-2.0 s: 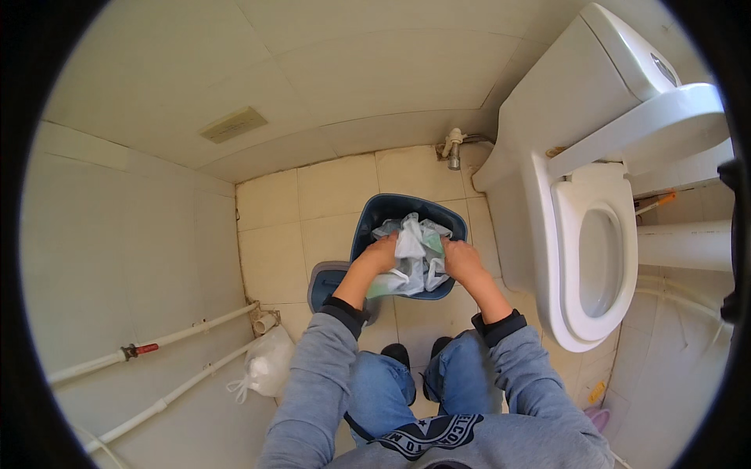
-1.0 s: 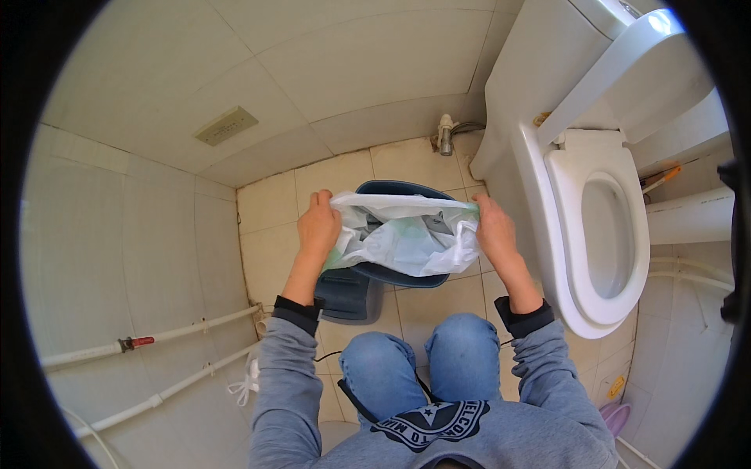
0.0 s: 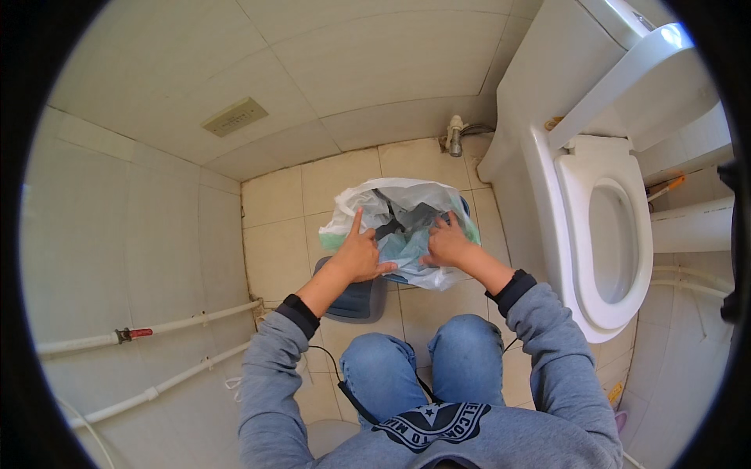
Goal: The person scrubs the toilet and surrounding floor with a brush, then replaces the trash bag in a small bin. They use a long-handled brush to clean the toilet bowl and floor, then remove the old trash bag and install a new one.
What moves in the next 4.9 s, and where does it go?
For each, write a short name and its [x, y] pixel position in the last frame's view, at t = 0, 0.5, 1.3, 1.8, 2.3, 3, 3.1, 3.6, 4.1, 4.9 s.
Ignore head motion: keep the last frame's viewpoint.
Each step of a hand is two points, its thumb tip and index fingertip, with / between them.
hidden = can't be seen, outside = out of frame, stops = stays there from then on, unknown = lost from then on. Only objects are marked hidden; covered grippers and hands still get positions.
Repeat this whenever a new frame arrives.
white and green plastic bag: [401, 227] [407, 236] [390, 234] [395, 237] [401, 238] [415, 234] [417, 234] [407, 231] [408, 237] [404, 238]
left hand: [392, 266]/[370, 257] [343, 228]/[333, 212] [335, 261]/[338, 253] [332, 252]/[349, 251] [361, 266]/[363, 263] [438, 298]/[455, 288] [440, 299]/[453, 293] [449, 299]/[460, 289] [362, 214]/[353, 199] [421, 289]/[415, 271]
right hand: [419, 265]/[431, 256] [441, 285]/[453, 274] [378, 181]/[390, 185] [376, 164]/[390, 172] [387, 167]/[400, 166] [477, 222]/[477, 222] [475, 205]/[469, 212] [462, 194]/[462, 190] [424, 184]/[429, 187] [424, 261]/[419, 256]

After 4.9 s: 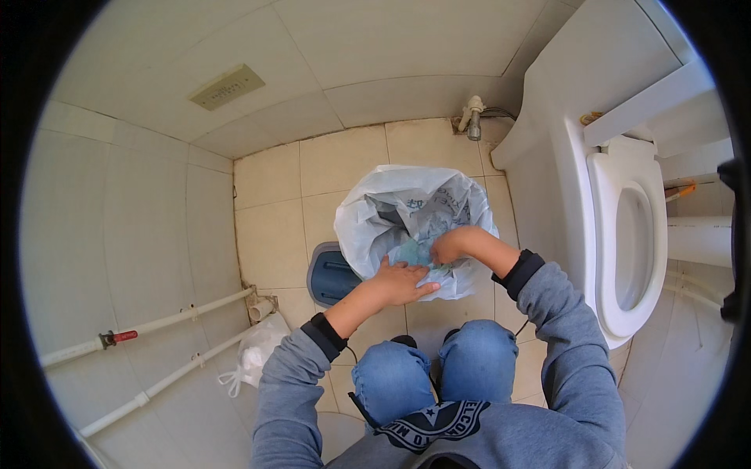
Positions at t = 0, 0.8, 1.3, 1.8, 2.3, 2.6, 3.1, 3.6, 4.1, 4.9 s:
white and green plastic bag: [414, 227] [406, 224] [403, 220] [403, 224] [406, 228] [396, 226] [415, 229] [415, 224] [417, 216] [425, 274]
left hand: [433, 285]/[425, 264] [451, 298]/[437, 271] [446, 296]/[424, 274] [422, 270]/[402, 265] [371, 219]/[347, 198] [386, 274]/[379, 256] [390, 304]/[397, 296] [373, 258]/[343, 230] [371, 229]/[366, 214] [337, 275]/[331, 251]
right hand: [436, 253]/[430, 247] [427, 238]/[427, 234] [398, 241]/[404, 230] [437, 249]/[438, 243] [467, 219]/[483, 189] [445, 265]/[441, 243] [464, 303]/[453, 297] [482, 248]/[499, 222] [472, 210]/[468, 199] [476, 208]/[498, 172]

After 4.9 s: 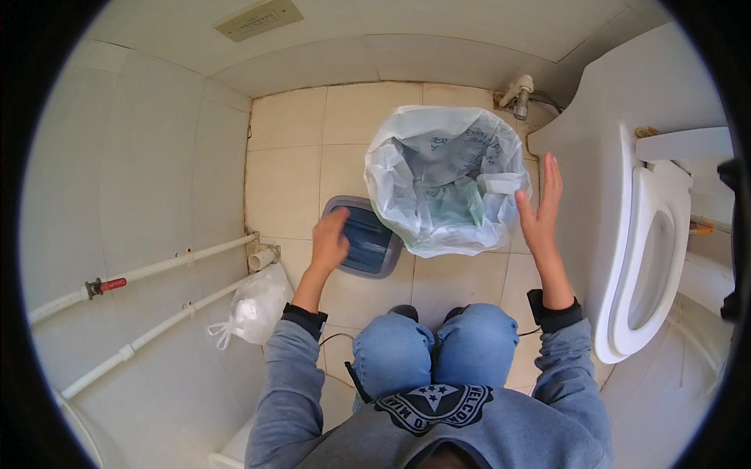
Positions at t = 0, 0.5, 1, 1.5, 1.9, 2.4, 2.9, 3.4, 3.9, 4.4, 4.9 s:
white and green plastic bag: [445, 179] [445, 179] [445, 179] [445, 179] [445, 179] [445, 179] [445, 179] [433, 245] [425, 242] [430, 304] [635, 350]
dark blue trash bin: [445, 183] [445, 183] [445, 183] [445, 183] [445, 183] [445, 183] [448, 186] [447, 191] [453, 189] [462, 241] [563, 416]
blue swing lid with gray rim: [363, 238] [354, 241] [286, 255] [442, 180] [468, 170] [454, 172] [452, 173] [453, 180] [460, 180] [482, 229] [591, 420]
left hand: [349, 233]/[347, 207] [335, 249]/[344, 229] [269, 277]/[249, 247] [376, 198]/[391, 139] [434, 179]/[459, 129] [371, 178]/[369, 167] [378, 184]/[380, 173] [375, 184]/[378, 180] [378, 178]/[382, 171] [359, 226]/[362, 218] [460, 400]/[460, 374]
right hand: [516, 190]/[545, 158] [512, 202]/[531, 173] [527, 201]/[540, 177] [518, 192]/[516, 161] [514, 178]/[520, 157] [512, 175]/[516, 154] [513, 174]/[513, 155] [512, 190]/[508, 179] [513, 210]/[515, 187] [518, 279]/[521, 252] [569, 442]/[578, 422]

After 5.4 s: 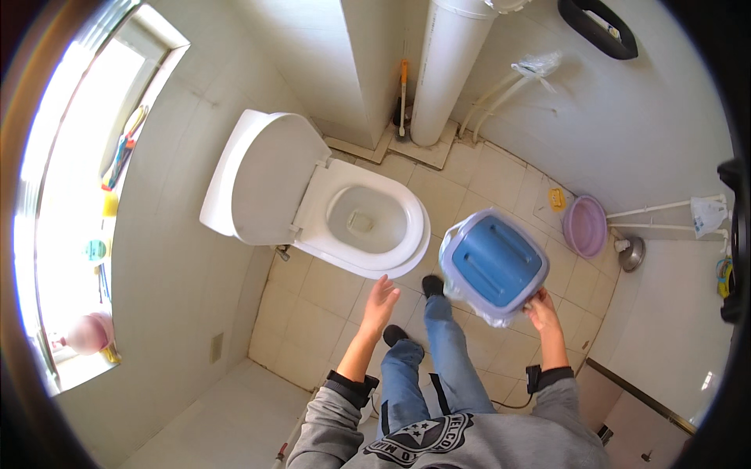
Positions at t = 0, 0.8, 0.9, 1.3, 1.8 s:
white and green plastic bag: [467, 299] [426, 176] [424, 177] [429, 171] [429, 171]
dark blue trash bin: [492, 271] [409, 166] [406, 167] stops
blue swing lid with gray rim: [496, 263] [407, 163] [404, 163] stops
left hand: [398, 291]/[385, 276] [448, 228]/[434, 222] [446, 229]/[433, 224] [451, 229]/[439, 222] [465, 242]/[464, 226]
right hand: [526, 297]/[530, 286] [437, 179]/[436, 174] [433, 180]/[433, 174] [432, 184]/[440, 180] [488, 231]/[488, 228]

